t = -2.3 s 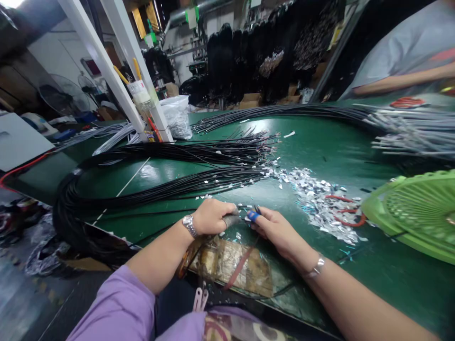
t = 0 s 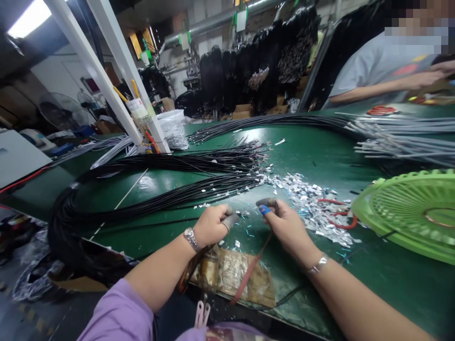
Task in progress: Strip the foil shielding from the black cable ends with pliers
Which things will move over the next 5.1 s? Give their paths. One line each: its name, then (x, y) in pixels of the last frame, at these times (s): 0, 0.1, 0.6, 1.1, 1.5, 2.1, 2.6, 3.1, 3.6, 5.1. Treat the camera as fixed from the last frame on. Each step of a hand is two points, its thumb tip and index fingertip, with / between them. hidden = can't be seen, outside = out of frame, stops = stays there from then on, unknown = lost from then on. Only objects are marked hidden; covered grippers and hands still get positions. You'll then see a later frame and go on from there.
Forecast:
small cutting pliers: (275, 210) (270, 214) (260, 220) (263, 221) (261, 221) (263, 225) (261, 222) (261, 221) (258, 222) (261, 219)
left hand: (237, 217)/(233, 222) (237, 215)/(233, 220) (233, 221)/(231, 222) (236, 224)/(234, 226) (245, 222)/(234, 223) (248, 233)/(236, 233) (237, 224)/(230, 226) (235, 223)/(227, 225) (236, 228)/(232, 230) (238, 222)/(234, 225)
right hand: (260, 205)/(258, 204) (257, 212)/(253, 205) (238, 219)/(244, 222) (243, 222)/(249, 223) (241, 220)/(247, 222) (246, 229)/(249, 229) (247, 226)/(245, 217) (248, 225)/(244, 210) (245, 225)/(245, 220) (242, 218)/(250, 226)

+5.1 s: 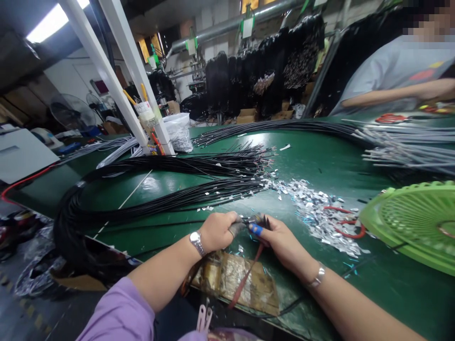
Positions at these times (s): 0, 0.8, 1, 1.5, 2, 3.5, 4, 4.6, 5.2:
small cutting pliers: (265, 224) (255, 224) (256, 222) (259, 220) (261, 221) (263, 225) (255, 225) (255, 230) (253, 229)
left hand: (242, 226)/(238, 229) (247, 216)/(236, 223) (245, 219)/(237, 223) (250, 218)/(238, 224) (246, 226)/(237, 227) (237, 239)/(234, 242) (225, 223)/(228, 223) (226, 228)/(230, 227) (226, 229)/(230, 227)
right hand: (247, 222)/(253, 231) (250, 224)/(248, 230) (248, 222)/(250, 232) (243, 220)/(245, 221) (246, 219)/(247, 223) (245, 226)/(247, 224) (251, 229)/(244, 224) (250, 232)/(246, 233) (249, 233)/(243, 235)

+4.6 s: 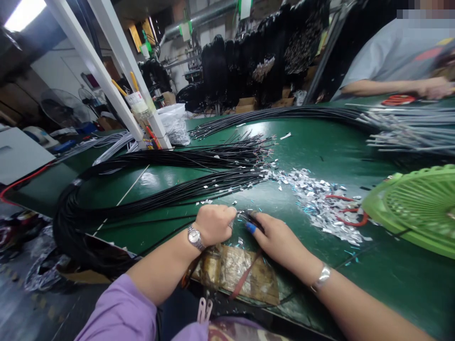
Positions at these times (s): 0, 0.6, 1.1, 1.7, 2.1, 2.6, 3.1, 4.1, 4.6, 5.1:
small cutting pliers: (255, 222) (252, 221) (259, 211) (262, 213) (261, 212) (254, 222) (265, 218) (253, 219) stops
left hand: (225, 221)/(229, 219) (225, 222)/(229, 220) (231, 217)/(230, 217) (249, 222)/(237, 225) (229, 222)/(232, 221) (228, 221)/(231, 219) (230, 224)/(234, 223) (232, 218)/(233, 217) (230, 215)/(232, 212) (246, 207)/(235, 218)
right hand: (249, 224)/(245, 225) (248, 225)/(243, 227) (249, 211)/(249, 219) (247, 213)/(250, 221) (249, 209)/(250, 219) (238, 226)/(246, 232) (243, 214)/(251, 221) (247, 216)/(249, 231) (245, 214)/(253, 231) (246, 216)/(242, 226)

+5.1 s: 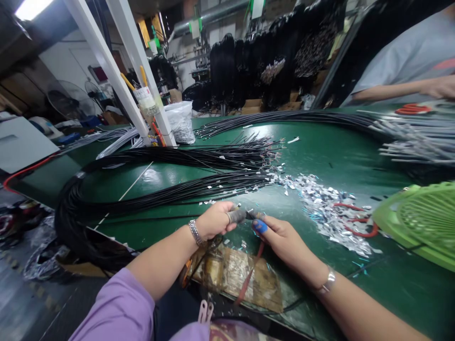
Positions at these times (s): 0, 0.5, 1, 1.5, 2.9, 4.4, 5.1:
small cutting pliers: (259, 222) (272, 222) (269, 225) (267, 225) (274, 219) (271, 216) (268, 218)
left hand: (252, 210)/(239, 221) (250, 219)/(240, 225) (255, 225)/(237, 225) (251, 236)/(245, 236) (252, 219)/(241, 223) (256, 220)/(242, 223) (258, 227)/(244, 228)
right hand: (252, 220)/(246, 229) (258, 221)/(252, 212) (260, 226)/(257, 229) (256, 230)/(261, 234) (257, 212)/(256, 221) (257, 213)/(253, 221) (256, 220)/(255, 222)

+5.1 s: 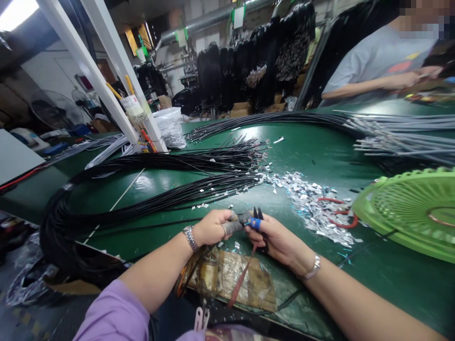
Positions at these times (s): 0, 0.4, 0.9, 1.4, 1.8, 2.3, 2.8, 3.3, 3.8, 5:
small cutting pliers: (257, 218) (258, 220) (256, 225) (253, 216) (250, 221) (247, 223) (250, 224) (253, 219) stops
left hand: (249, 228)/(237, 230) (249, 227)/(235, 232) (247, 237)/(232, 238) (239, 210)/(230, 219) (242, 214)/(230, 220) (235, 221)/(231, 224) (237, 219)/(229, 223) (242, 216)/(231, 221) (248, 227)/(236, 230) (246, 225)/(236, 228)
right hand: (246, 221)/(246, 222) (246, 225)/(245, 226) (244, 237)/(246, 232) (246, 215)/(244, 220) (244, 222)/(243, 225) (242, 225)/(241, 229) (245, 227)/(241, 229) (244, 215)/(243, 226) (238, 223)/(245, 229) (243, 222)/(244, 224)

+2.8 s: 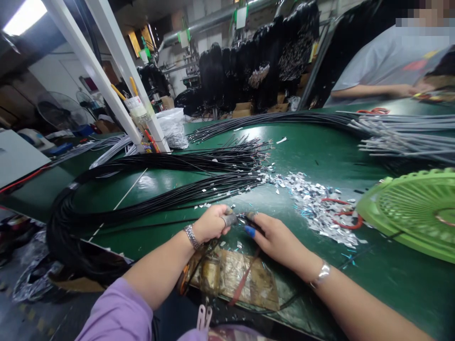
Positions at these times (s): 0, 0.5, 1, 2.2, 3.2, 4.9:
single black cable: (171, 222) (171, 222) (171, 222) (172, 222) (171, 221) (163, 229)
left hand: (239, 218)/(232, 223) (245, 216)/(234, 220) (250, 226)/(238, 229) (248, 224)/(238, 227) (244, 226)/(239, 230) (237, 236)/(241, 238)
right hand: (248, 227)/(244, 228) (247, 215)/(246, 226) (240, 223)/(247, 228) (245, 221)/(247, 223) (243, 226)/(246, 223) unknown

